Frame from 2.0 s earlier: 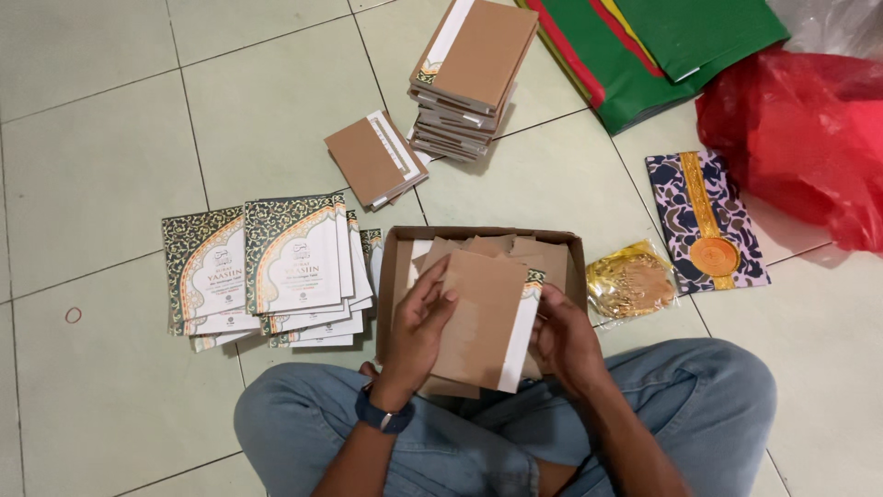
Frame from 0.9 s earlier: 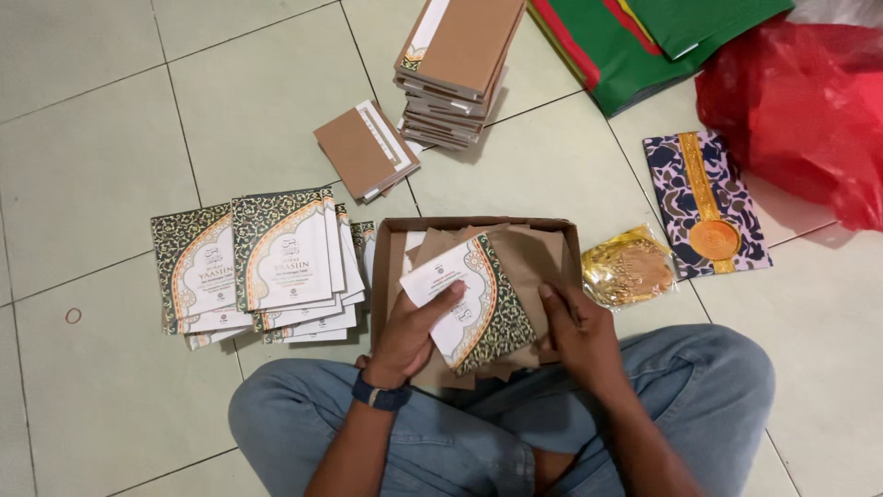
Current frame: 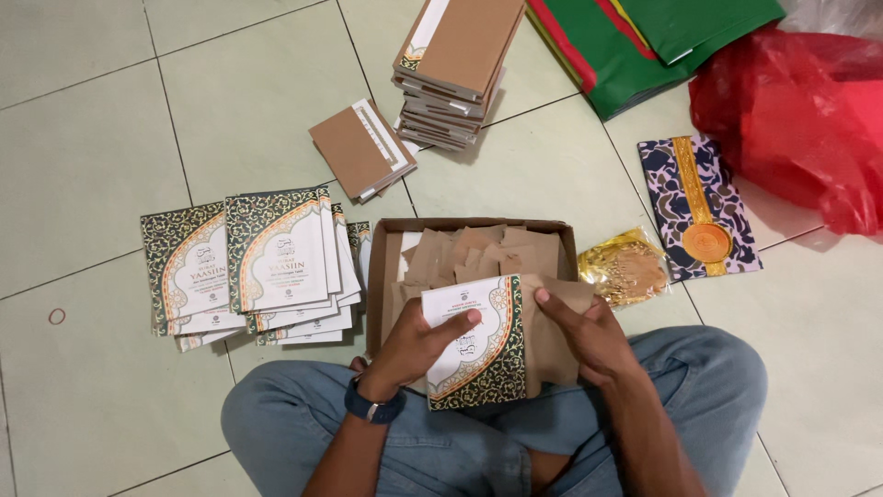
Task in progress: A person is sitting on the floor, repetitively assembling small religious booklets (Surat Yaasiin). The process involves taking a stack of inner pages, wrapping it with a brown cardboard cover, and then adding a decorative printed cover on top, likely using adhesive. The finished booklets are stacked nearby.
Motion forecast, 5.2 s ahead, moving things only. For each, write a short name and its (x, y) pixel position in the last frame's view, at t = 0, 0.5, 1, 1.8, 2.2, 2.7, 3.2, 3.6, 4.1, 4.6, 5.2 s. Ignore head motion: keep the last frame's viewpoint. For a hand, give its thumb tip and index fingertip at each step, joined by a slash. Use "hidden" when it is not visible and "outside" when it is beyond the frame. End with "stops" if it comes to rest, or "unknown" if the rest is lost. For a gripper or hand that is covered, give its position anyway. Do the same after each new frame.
Yaasiin booklet: (473, 342) (477, 336) (440, 300) (422, 274) (404, 223) (277, 225) (270, 250) stops
Yaasiin booklet: (360, 148) (360, 148) (360, 148) (360, 148) (360, 148) (360, 148) (363, 146) (412, 149) (498, 296) (472, 312) (463, 306)
brown paper cover sheet: (555, 331) (558, 328) (558, 303) (503, 274) hidden hidden hidden hidden hidden hidden hidden
left hand: (481, 323)/(488, 315) (479, 323)/(487, 308) (429, 310)/(436, 281) (343, 269)/(379, 245) (364, 293)/(364, 274) (397, 296)/(410, 289) (425, 287)/(428, 283) (412, 264)/(419, 262) (453, 277)/(471, 300) (447, 288)/(479, 288) (469, 280)/(466, 289)
right hand: (531, 293)/(533, 303) (540, 290)/(540, 298) (563, 276)/(565, 285) (445, 330)/(444, 306) (427, 200)/(427, 204) (270, 190)/(325, 157) (346, 184)/(347, 157) (428, 151)/(428, 162) (482, 308)/(498, 259) (521, 287)/(527, 297) (531, 276)/(534, 286)

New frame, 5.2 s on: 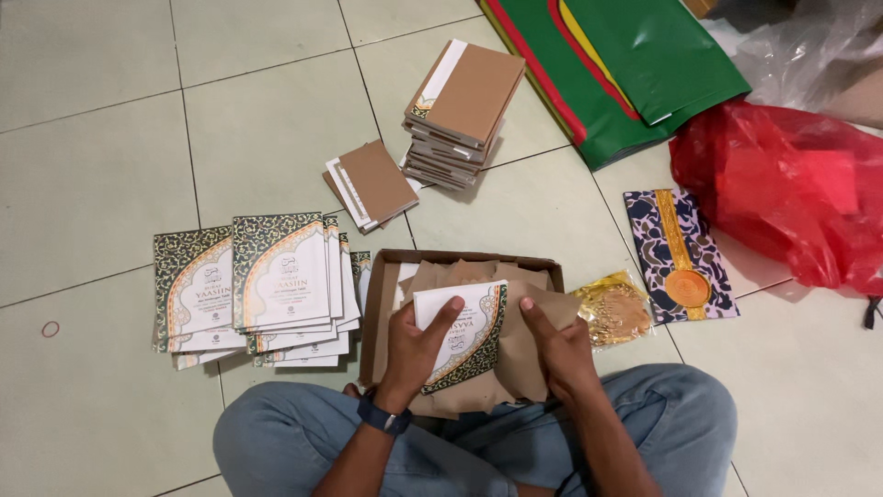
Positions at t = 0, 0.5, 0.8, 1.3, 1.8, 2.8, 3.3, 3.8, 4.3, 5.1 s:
Yaasiin booklet: (458, 334) (456, 332) (435, 319) (439, 321) (442, 319) (410, 317) (457, 357) (475, 316) (494, 326) (475, 329)
brown paper cover sheet: (533, 341) (535, 335) (507, 295) (515, 297) (514, 296) (512, 289) (474, 268) stops
left hand: (468, 307)/(464, 316) (457, 304)/(457, 314) (425, 294)/(427, 299) (427, 295)/(429, 298) (430, 293)/(434, 305) (362, 293)/(374, 279) (433, 315)/(433, 304) (456, 321)/(473, 323) (480, 338)/(492, 327) (467, 322)/(469, 316)
right hand: (525, 307)/(527, 317) (528, 302)/(526, 306) (507, 320)/(510, 319) (491, 302)/(506, 325) (503, 300)/(508, 332) (512, 304)/(515, 313) (474, 361)/(473, 335) (482, 334)/(507, 286) (525, 317)/(529, 317) (527, 311)/(523, 311)

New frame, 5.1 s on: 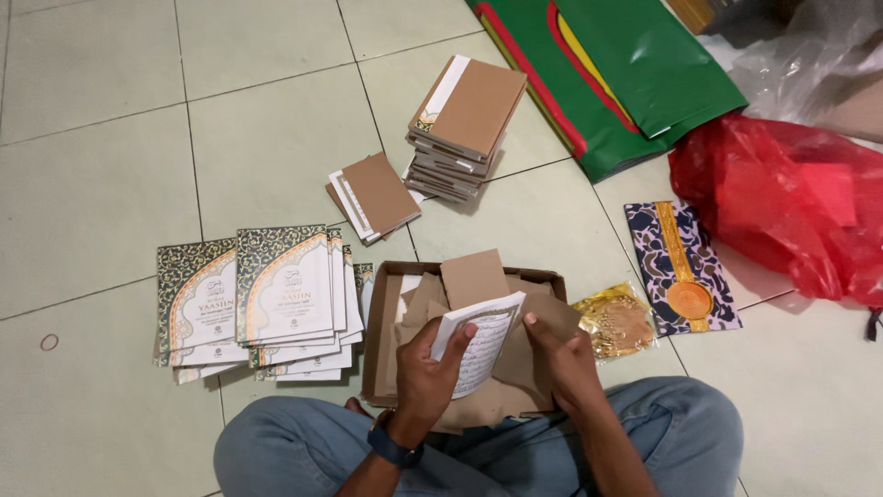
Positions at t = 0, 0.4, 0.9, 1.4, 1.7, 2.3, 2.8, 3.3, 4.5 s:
Yaasiin booklet: (477, 341) (455, 327) (430, 316) (459, 317) (436, 272) (280, 284) stops
Yaasiin booklet: (375, 195) (375, 195) (375, 195) (375, 195) (375, 195) (375, 195) (375, 195) (372, 192) (482, 251)
brown paper cover sheet: (538, 345) (565, 324) (527, 330) (530, 327) (530, 327) (530, 327) (530, 327) (530, 327) hidden
left hand: (471, 335)/(472, 329) (434, 325)/(435, 313) (388, 312)/(392, 289) (393, 317)/(424, 296) (392, 313)/(429, 306) (424, 322)/(439, 313) (437, 312)/(448, 306) (392, 303)/(402, 295) (378, 300)/(387, 288)
right hand: (529, 324)/(525, 323) (568, 301)/(567, 305) (531, 315)/(535, 316) (478, 359)/(479, 339) (439, 331)/(446, 313) (255, 386)/(253, 327) (273, 351)/(265, 343) (356, 239)/(369, 197) (495, 272)/(505, 260)

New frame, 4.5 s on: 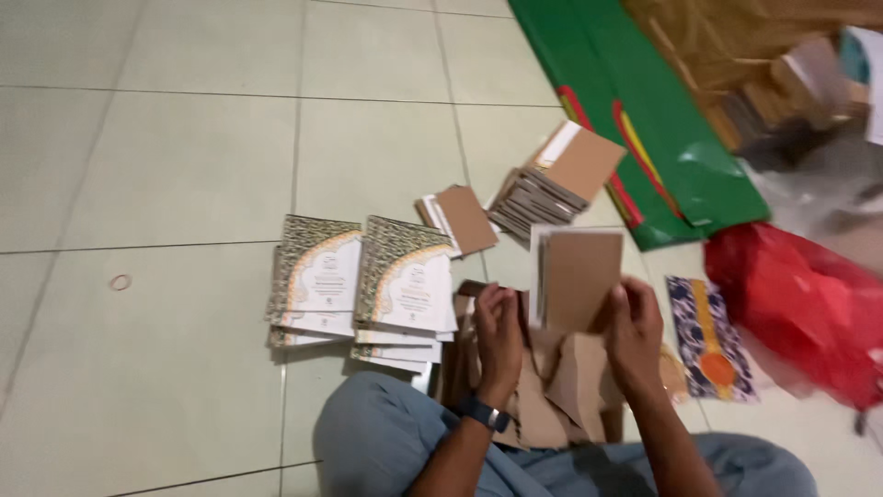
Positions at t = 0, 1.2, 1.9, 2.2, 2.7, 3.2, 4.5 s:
Yaasiin booklet: (577, 279) (585, 360) (568, 369) (565, 372) (558, 371) (532, 355) (528, 339)
brown paper cover sheet: hidden (667, 394) (675, 370) (681, 375) (673, 373) (641, 363) (693, 317)
left hand: (510, 297)/(501, 292) (618, 345)/(600, 373) (597, 341)/(596, 343) (590, 340)/(594, 346) (577, 343)/(578, 354) (516, 327)/(533, 330) (512, 307)/(525, 302)
right hand: (622, 292)/(621, 286) (651, 366)/(638, 368) (643, 354)/(628, 353) (644, 356)/(628, 351) (632, 354)/(615, 346) (612, 354)/(601, 354) (616, 377)/(594, 388)

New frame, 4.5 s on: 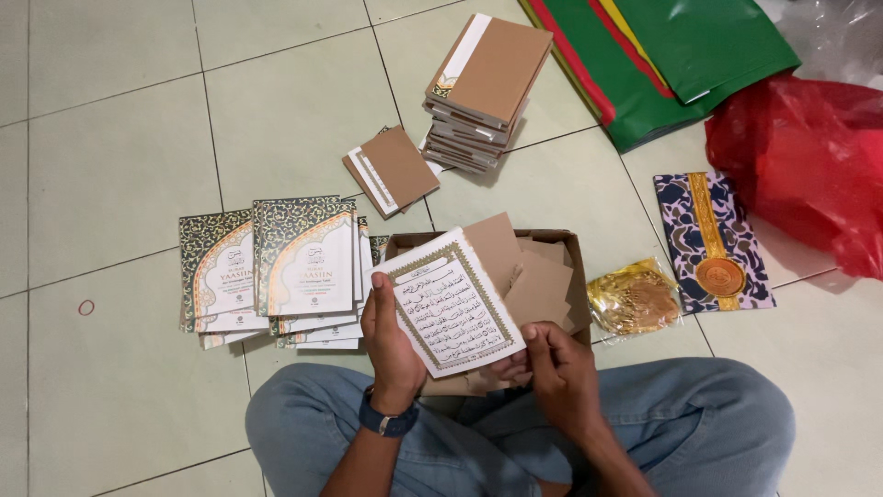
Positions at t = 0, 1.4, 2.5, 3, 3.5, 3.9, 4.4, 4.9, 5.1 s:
Yaasiin booklet: (448, 304) (519, 347) (498, 335) (489, 370) (498, 341) (497, 333) (483, 334) stops
brown paper cover sheet: hidden hidden hidden hidden (581, 302) (573, 307) (558, 304) (576, 299) (581, 301)
left hand: (378, 289)/(412, 274) (514, 333)/(528, 365) (464, 300)/(496, 303) (482, 311)/(492, 302) (492, 314)/(470, 282) (502, 317)/(502, 306) (485, 310)/(487, 297) (483, 313)/(487, 295) (476, 319)/(486, 304)
right hand: (532, 338)/(513, 351) (545, 340)/(533, 359) (497, 365)/(508, 313) (527, 347)/(517, 311) (543, 317)/(559, 316) (549, 309)/(566, 333) (541, 304)/(555, 311) (546, 296)/(556, 300) (553, 290)/(558, 300)

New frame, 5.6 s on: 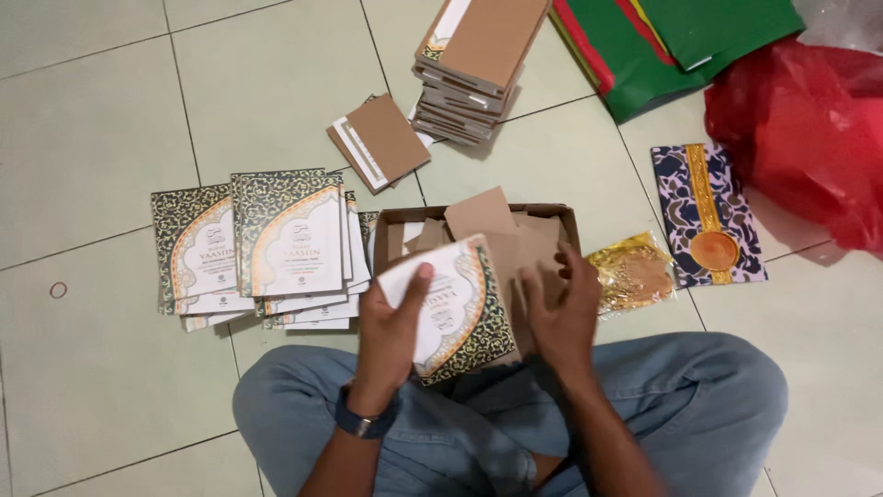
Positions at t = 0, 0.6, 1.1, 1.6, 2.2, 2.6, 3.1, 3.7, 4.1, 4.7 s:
Yaasiin booklet: (448, 309) (497, 332) (499, 321) (501, 326) (499, 327) (501, 331) (501, 323) stops
left hand: (429, 281)/(431, 268) (498, 306)/(504, 297) (495, 307)/(498, 294) (497, 308)/(498, 297) (494, 306)/(499, 295) (496, 307)/(501, 297) (499, 310)/(502, 298) (492, 306)/(495, 295) (507, 321)/(509, 299) (498, 313)/(498, 298)
right hand: (521, 284)/(560, 256) (548, 291)/(545, 273) (537, 288)/(550, 271) (557, 283)/(550, 282) (545, 285)/(539, 277) (562, 287)/(549, 279) (546, 289)/(549, 285) (539, 284)/(532, 278) (545, 289)/(545, 286) (544, 284)/(542, 280)

